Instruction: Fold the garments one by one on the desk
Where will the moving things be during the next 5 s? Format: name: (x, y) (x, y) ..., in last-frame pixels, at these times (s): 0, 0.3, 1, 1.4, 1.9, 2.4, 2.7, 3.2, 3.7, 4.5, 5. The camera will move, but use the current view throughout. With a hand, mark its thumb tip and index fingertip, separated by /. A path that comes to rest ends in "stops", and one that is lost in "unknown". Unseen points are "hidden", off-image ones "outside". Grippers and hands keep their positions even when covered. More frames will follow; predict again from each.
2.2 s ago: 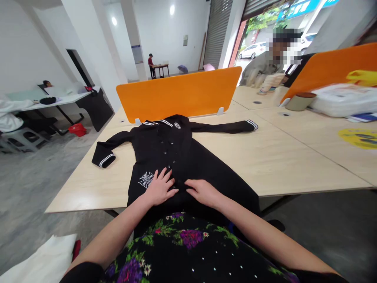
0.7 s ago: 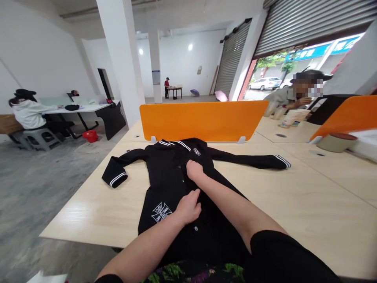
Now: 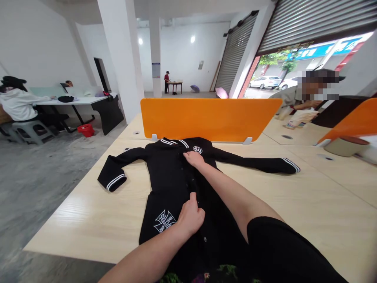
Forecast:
black buttoned jacket with white striped trim: (191, 198) (193, 198) (194, 198) (193, 197) (190, 208) (192, 246) (188, 239) (190, 234) (189, 230) (188, 228) (188, 226)
left hand: (197, 210)/(199, 199) (202, 217)/(207, 210) (202, 217)/(205, 206) (206, 201)/(203, 205) (152, 195)/(148, 189) (154, 216)/(152, 204) (179, 194)/(180, 183) (182, 181)/(179, 172) (182, 180)/(181, 170) (180, 168)/(179, 160) (183, 162)/(182, 154)
right hand: (187, 150)/(187, 153) (197, 150)/(193, 144) (190, 143)/(192, 147) (210, 159)/(209, 160) (233, 189)/(231, 194) (244, 216)/(244, 220) (196, 202)/(192, 192) (186, 165)/(184, 161) (197, 155)/(191, 151) (196, 151)/(193, 148) (186, 162)/(187, 155)

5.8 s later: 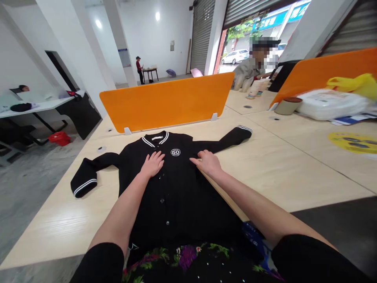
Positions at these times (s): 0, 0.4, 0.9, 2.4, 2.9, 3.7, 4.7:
black buttoned jacket with white striped trim: (170, 203) (170, 200) (171, 199) (170, 188) (166, 182) (170, 187) (173, 189)
right hand: (192, 159)/(198, 159) (207, 187)/(204, 179) (224, 184)/(222, 189) (183, 141)/(180, 138) (181, 140)/(180, 136) (206, 155)/(202, 155) (205, 155)/(201, 156)

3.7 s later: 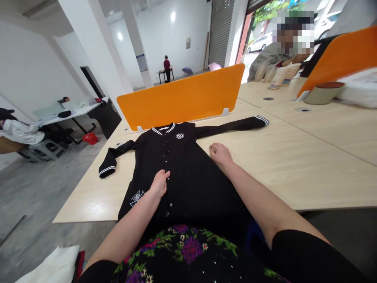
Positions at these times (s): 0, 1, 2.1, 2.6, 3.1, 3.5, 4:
left hand: (175, 167)/(169, 172) (176, 163)/(175, 155) (173, 156)/(175, 151) unknown
right hand: (211, 149)/(208, 150) (211, 149)/(207, 151) (191, 180)/(188, 173) (217, 184)/(210, 177) (225, 196)/(219, 184) (260, 218)/(257, 214) (252, 227)/(245, 223)

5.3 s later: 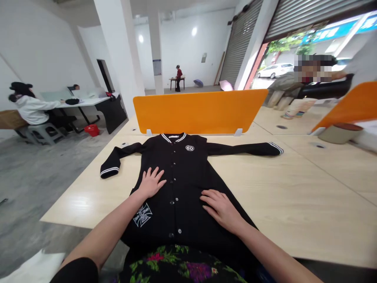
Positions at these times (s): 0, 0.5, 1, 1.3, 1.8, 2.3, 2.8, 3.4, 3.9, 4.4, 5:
left hand: (164, 180)/(162, 171) (186, 171)/(185, 163) (186, 171)/(185, 163) (186, 171)/(185, 163) (187, 172)/(186, 164) (186, 172)/(186, 164) (182, 168)/(183, 165) (165, 138)/(162, 136) (155, 148)/(152, 147) unknown
right hand: (205, 205)/(199, 200) (239, 162)/(239, 159) (266, 157)/(265, 155) (250, 153)/(254, 143) (250, 147)/(251, 145) (190, 153)/(184, 149) (187, 155)/(186, 150) (185, 154)/(184, 149) (189, 148)/(187, 148) (193, 151)/(192, 151) (192, 148)/(191, 145)

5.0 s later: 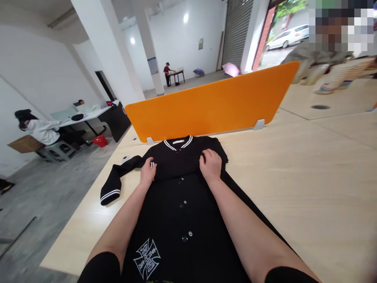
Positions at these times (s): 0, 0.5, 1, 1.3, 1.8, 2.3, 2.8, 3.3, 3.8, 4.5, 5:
left hand: (156, 164)/(155, 159) (116, 190)/(113, 188) (85, 153)/(87, 150) (144, 122)/(142, 121) (155, 167)/(157, 165) (156, 170)/(159, 166) (167, 171)/(172, 168) (160, 172)/(163, 168) (160, 172)/(164, 168) (160, 171)/(162, 165) (159, 172)/(161, 164)
right hand: (202, 157)/(200, 152) (187, 168)/(185, 162) (187, 168)/(185, 162) (190, 158)/(190, 155) (202, 150)/(201, 154) (203, 153)/(205, 151) (208, 150)/(213, 143) (206, 160)/(206, 161) (202, 162)/(205, 160) (207, 154)/(210, 146) (209, 157)/(205, 154)

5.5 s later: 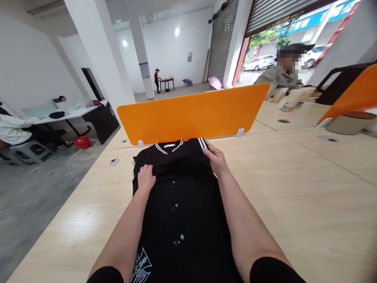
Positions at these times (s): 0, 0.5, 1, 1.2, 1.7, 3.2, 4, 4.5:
left hand: (151, 175)/(153, 167) (154, 178)/(165, 166) (155, 169)/(157, 166) (153, 171)/(150, 165) (146, 166)/(146, 159) (171, 178)/(169, 169) (158, 173)/(157, 169) (162, 174)/(164, 175)
right hand: (202, 151)/(202, 155) (202, 153)/(202, 154) (198, 156)/(196, 151) (186, 167)/(185, 161) (198, 162)/(197, 160) (178, 165)/(178, 156) (171, 179)/(169, 168) (181, 169)/(181, 171)

